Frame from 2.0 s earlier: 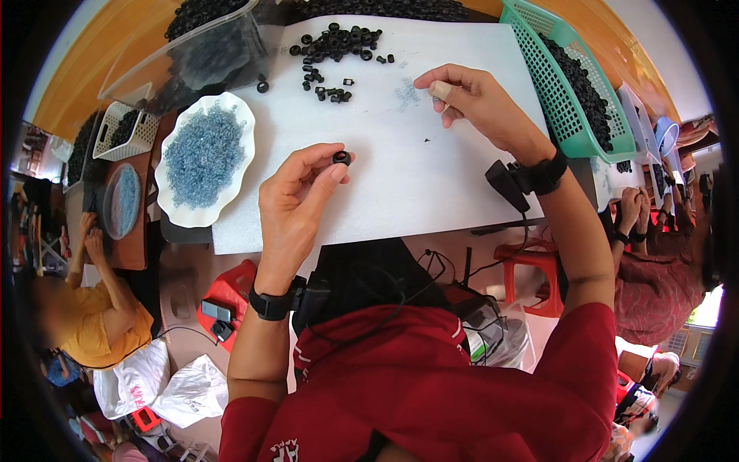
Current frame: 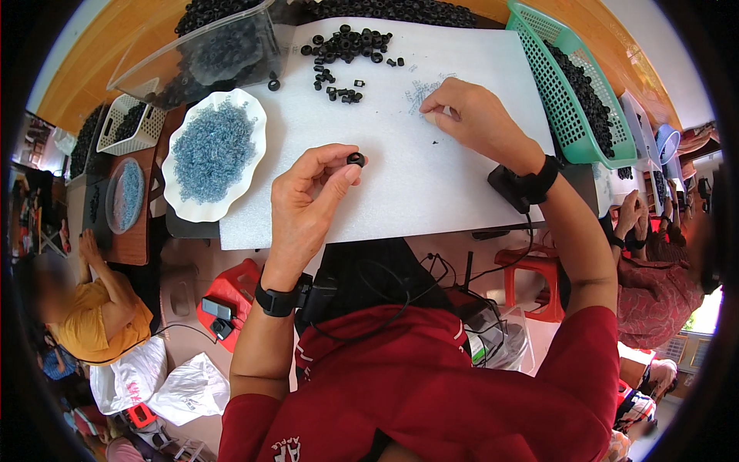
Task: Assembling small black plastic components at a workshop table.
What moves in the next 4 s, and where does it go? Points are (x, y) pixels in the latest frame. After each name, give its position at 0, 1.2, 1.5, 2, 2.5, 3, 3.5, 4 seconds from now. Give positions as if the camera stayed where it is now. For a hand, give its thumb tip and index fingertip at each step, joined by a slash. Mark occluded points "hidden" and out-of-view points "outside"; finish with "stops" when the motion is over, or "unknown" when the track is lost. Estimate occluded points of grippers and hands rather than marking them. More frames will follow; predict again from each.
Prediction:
round black plastic wheel: (356, 159) (355, 157) (350, 159) (342, 151) (343, 151) stops
small black plastic bracket: (359, 83) (359, 83) (359, 83) (359, 83) (356, 107) (352, 138) (355, 150) (357, 150)
left hand: (356, 172)/(355, 151) (358, 172)/(356, 151) (353, 171)/(354, 150) (344, 163)/(346, 142) stops
right hand: (437, 112)/(431, 106) (371, 150)/(368, 145) (357, 152)/(360, 144) (369, 79)/(371, 81) (369, 75)/(366, 68) (360, 142)/(351, 137) (369, 153)/(349, 140) (370, 151)/(361, 139)

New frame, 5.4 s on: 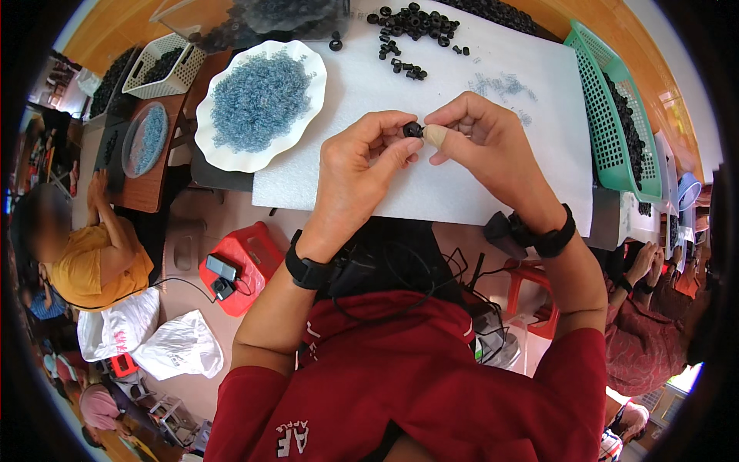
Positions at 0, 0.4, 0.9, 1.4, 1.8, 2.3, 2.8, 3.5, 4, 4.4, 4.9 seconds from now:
round black plastic wheel: (412, 131) (411, 129) (418, 138) (429, 155) (424, 159) (426, 151) (415, 138) (419, 142) (416, 141) (458, 202) (454, 160)
left hand: (412, 145)/(412, 120) (412, 143)/(411, 119) (414, 152)/(419, 129) (421, 166)/(434, 141) (420, 167)/(433, 143) (421, 161)/(433, 128) (416, 149)/(420, 123) (423, 153)/(424, 129) (416, 151)/(423, 127) (446, 202)/(465, 169) (449, 172)/(465, 139)
right hand: (434, 133)/(431, 127) (433, 130)/(429, 123) (438, 138)/(432, 131) (445, 162)/(423, 161) (437, 161)/(417, 166) (442, 149)/(417, 165) (437, 149)/(436, 145) (431, 146)/(434, 139) (427, 136)/(421, 153) (478, 181)/(433, 192) (479, 136)/(441, 176)

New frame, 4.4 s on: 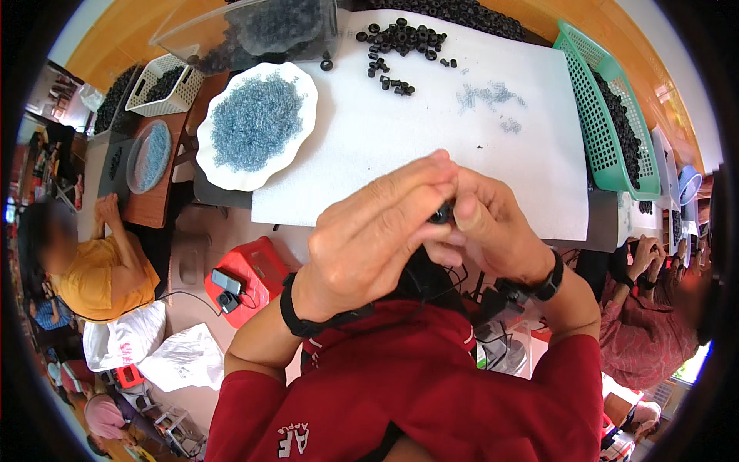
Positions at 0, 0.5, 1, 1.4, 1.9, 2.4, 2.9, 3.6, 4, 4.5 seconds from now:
round black plastic wheel: (440, 214) (436, 174) (424, 163) (429, 167) (433, 173) (430, 163) (430, 169) (439, 171) (441, 180) (440, 171)
left hand: (429, 214)/(445, 182) (433, 185)/(445, 153) (427, 175)/(428, 149) (426, 178)/(428, 154) (433, 184)/(436, 166) (430, 176)/(429, 152) (427, 181)/(426, 159) (441, 190)/(443, 166) (437, 191)/(441, 167) (444, 184)/(449, 158)
right hand: (457, 194)/(417, 205) (458, 149)/(425, 189) (456, 144)/(447, 172) (440, 158)/(447, 173) (437, 175)/(438, 163) (452, 141)/(439, 163) (443, 154)/(443, 174) (441, 171)/(443, 167) (452, 165)/(442, 172) (446, 170)/(444, 163)

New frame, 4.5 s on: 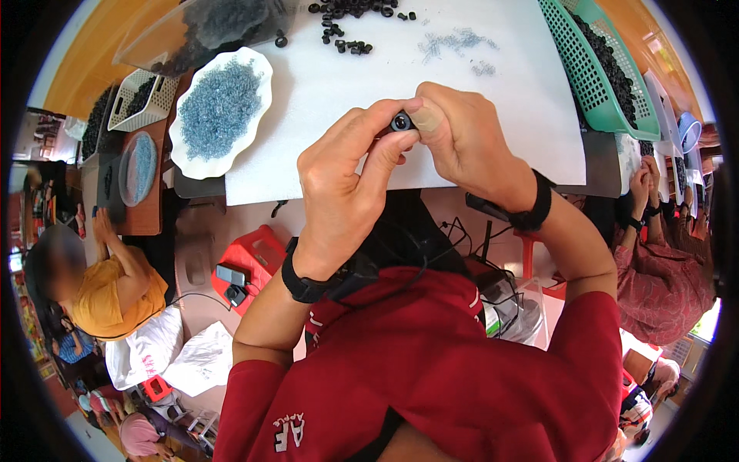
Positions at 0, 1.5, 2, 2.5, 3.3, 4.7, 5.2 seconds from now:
round black plastic wheel: (401, 121) (393, 134) (390, 139) (394, 137) (410, 143) (392, 135) (399, 137)
left hand: (408, 135)/(408, 106) (373, 128)/(380, 134) (375, 119)/(386, 149) (377, 119)/(388, 152) (390, 110)/(407, 168) (382, 117)/(376, 148) (371, 107)/(408, 150)
right hand: (405, 119)/(407, 114) (405, 114)/(408, 149) (388, 124)/(407, 139) (383, 128)/(406, 133) (401, 133)/(425, 136) (382, 116)/(400, 127) (391, 125)/(409, 130)

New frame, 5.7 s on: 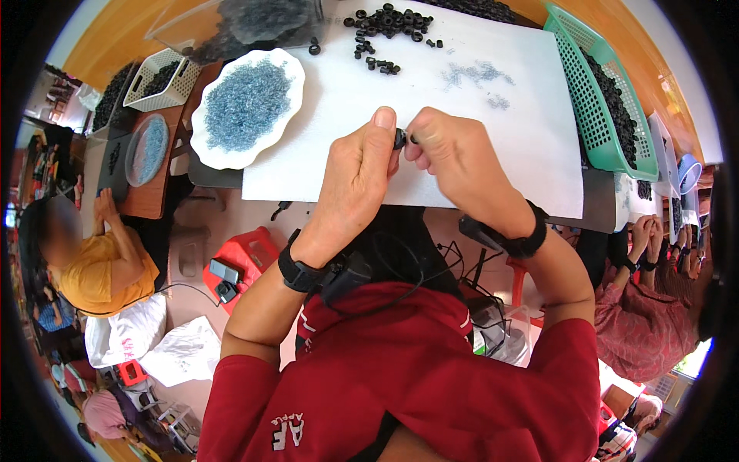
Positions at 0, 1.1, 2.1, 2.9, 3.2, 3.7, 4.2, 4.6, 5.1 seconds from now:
round black plastic wheel: (398, 139) (345, 107) (376, 115) (383, 114) stops
left hand: (381, 112)/(387, 164) (323, 95)/(360, 125) (360, 111)/(380, 106) (371, 113)/(387, 105) (382, 117)/(392, 103) stops
right hand: (416, 121)/(423, 149) (460, 76)/(440, 95) (452, 70)/(455, 68) (431, 69)/(419, 65) (408, 87)/(395, 80) (420, 86)/(406, 74) (460, 71)/(458, 68) (449, 44)/(447, 42) (443, 51)/(436, 44)

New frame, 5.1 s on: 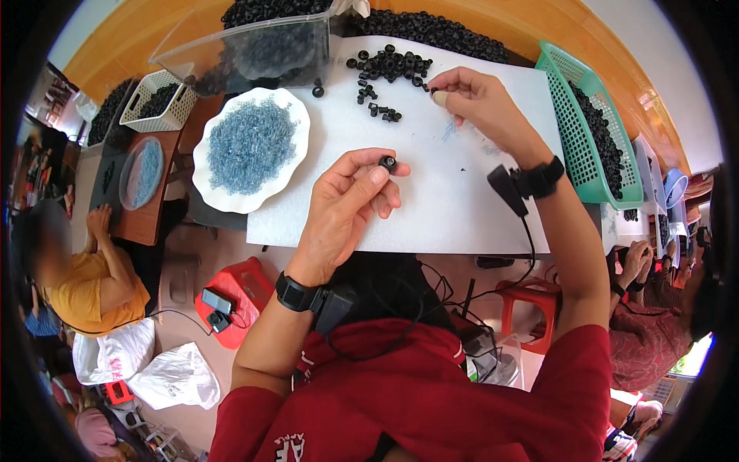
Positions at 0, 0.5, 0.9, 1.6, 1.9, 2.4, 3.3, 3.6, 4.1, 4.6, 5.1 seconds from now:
round black plastic wheel: (388, 164) (384, 161) (390, 165) (394, 166) (399, 170) (404, 173) (402, 174) (407, 181) (412, 194) (414, 195) (535, 108)
small black plastic bracket: (434, 92) (415, 150) (416, 151) (413, 161) (411, 165) (411, 173) (409, 174) (417, 181) (423, 198) hidden hidden
left hand: (379, 171)/(391, 154) (373, 170)/(388, 149) (382, 173)/(394, 153) (386, 174)/(397, 156) (394, 176)/(402, 159) (401, 181)/(406, 164) (405, 188)/(405, 165) (408, 197)/(410, 169) (409, 209)/(421, 182) (414, 204)/(424, 181) (406, 198)/(413, 163)
right hand: (442, 98)/(435, 90) (427, 156)/(410, 142) (424, 159)/(418, 144) (426, 162)/(412, 152) (424, 166)/(414, 156) (420, 173)/(417, 164) (419, 171)/(414, 167) (428, 175)/(412, 180) (430, 196)/(402, 194) (422, 189)/(400, 194) (556, 109)/(523, 111)

